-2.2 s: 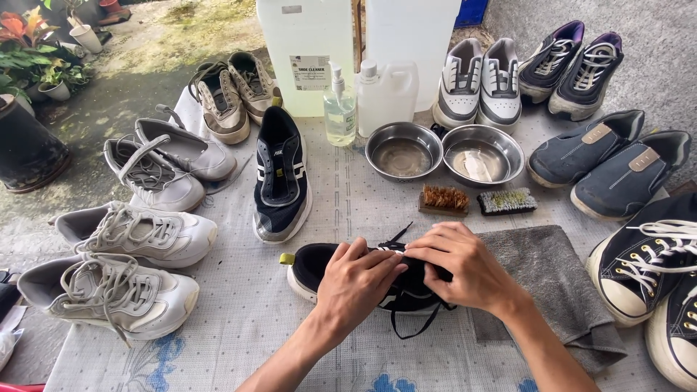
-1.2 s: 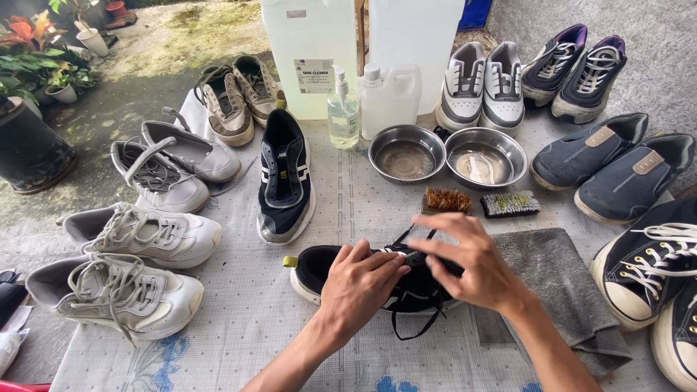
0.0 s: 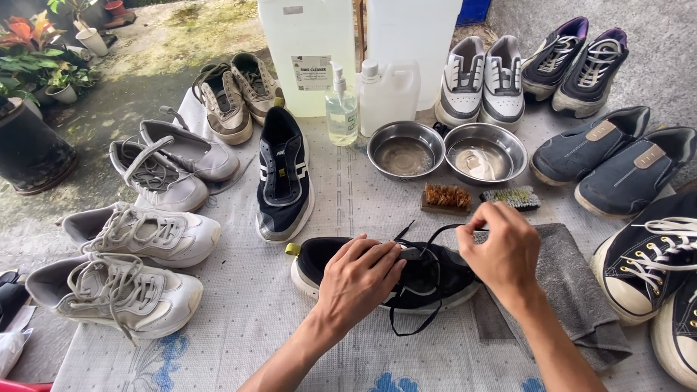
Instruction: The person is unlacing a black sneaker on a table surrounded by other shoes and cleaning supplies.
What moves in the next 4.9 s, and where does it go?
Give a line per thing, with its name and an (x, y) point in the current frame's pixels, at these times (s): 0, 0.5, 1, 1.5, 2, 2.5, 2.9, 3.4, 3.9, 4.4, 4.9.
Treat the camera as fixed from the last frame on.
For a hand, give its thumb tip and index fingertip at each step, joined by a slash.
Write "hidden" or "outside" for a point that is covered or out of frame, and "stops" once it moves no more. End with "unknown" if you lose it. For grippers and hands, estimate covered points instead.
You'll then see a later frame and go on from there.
black shoelace: (433, 257) (435, 236) (433, 237) (429, 237) (429, 235) (432, 236) (425, 240) stops
left hand: (404, 258)/(400, 249) (396, 280)/(392, 278) (413, 279)/(400, 273) (410, 266)/(402, 266) (405, 266)/(396, 273) (405, 264)/(405, 269) (405, 264)/(403, 272) (401, 268)/(403, 266) (402, 267)/(402, 271) (404, 265)/(399, 273) (406, 271)/(406, 271)
right hand: (471, 222)/(475, 230) (411, 289)/(412, 272) (414, 280)/(415, 274) (415, 272)/(419, 268) (408, 289)/(411, 268) (418, 279)/(415, 270) (423, 284)/(428, 274) (435, 286)/(436, 284) (415, 281)/(426, 277) (426, 297)/(429, 274) (430, 285)/(435, 283)

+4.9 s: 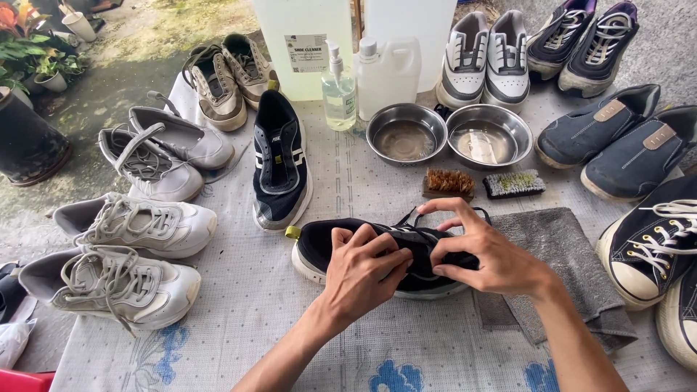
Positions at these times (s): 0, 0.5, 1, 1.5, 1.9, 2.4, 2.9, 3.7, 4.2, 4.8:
black shoelace: (423, 231) (418, 230) (424, 231) (399, 259) (419, 245) (422, 238) (420, 242) (441, 242) (433, 234) (461, 236)
left hand: (407, 261)/(408, 260) (399, 268)/(416, 235) (419, 289)/(398, 271) (396, 327)/(344, 320) (421, 268)/(404, 251) (400, 251)/(413, 240) (408, 256)/(406, 256) (400, 252)/(410, 252) (400, 257)/(411, 255) (401, 258)/(410, 245)
right hand: (432, 274)/(437, 272) (436, 264)/(441, 263) (433, 256)/(437, 254) (433, 241)/(430, 233) (426, 255)/(418, 238) (431, 248)/(428, 249) (428, 261)/(429, 241) (468, 249)/(471, 249) (426, 253)/(424, 257) (494, 226)/(498, 235)

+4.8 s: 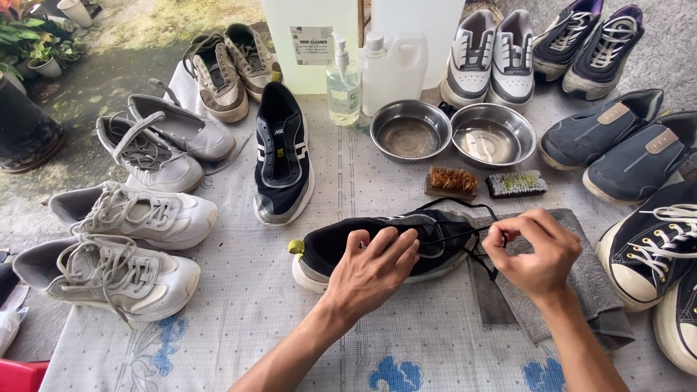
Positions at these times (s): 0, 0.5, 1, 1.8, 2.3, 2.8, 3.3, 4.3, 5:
black shoelace: (463, 233) (447, 218) (448, 217) (448, 221) (446, 223) (447, 223) (448, 221) (480, 224) (447, 244)
right hand: (496, 224)/(500, 232) (426, 248)/(424, 247) (430, 257)/(435, 258) (421, 262)/(426, 257) (432, 248)/(435, 247) (445, 251)/(449, 257) (425, 256)/(425, 238) (524, 213)/(520, 218) (447, 233)/(450, 233)

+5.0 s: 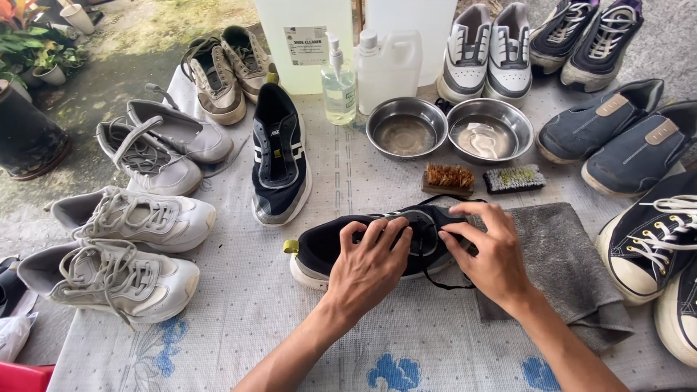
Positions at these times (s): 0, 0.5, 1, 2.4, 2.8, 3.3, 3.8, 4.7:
black shoelace: (444, 242) (437, 260) (437, 259) (437, 258) (441, 260) (441, 266) (440, 266) (440, 273)
right hand: (443, 230)/(447, 231) (431, 249)/(444, 254) (426, 240)/(436, 227) (440, 238)/(444, 233) (445, 230)/(449, 228) (436, 237)/(437, 222) (447, 229)/(449, 229) (450, 228)/(449, 226)

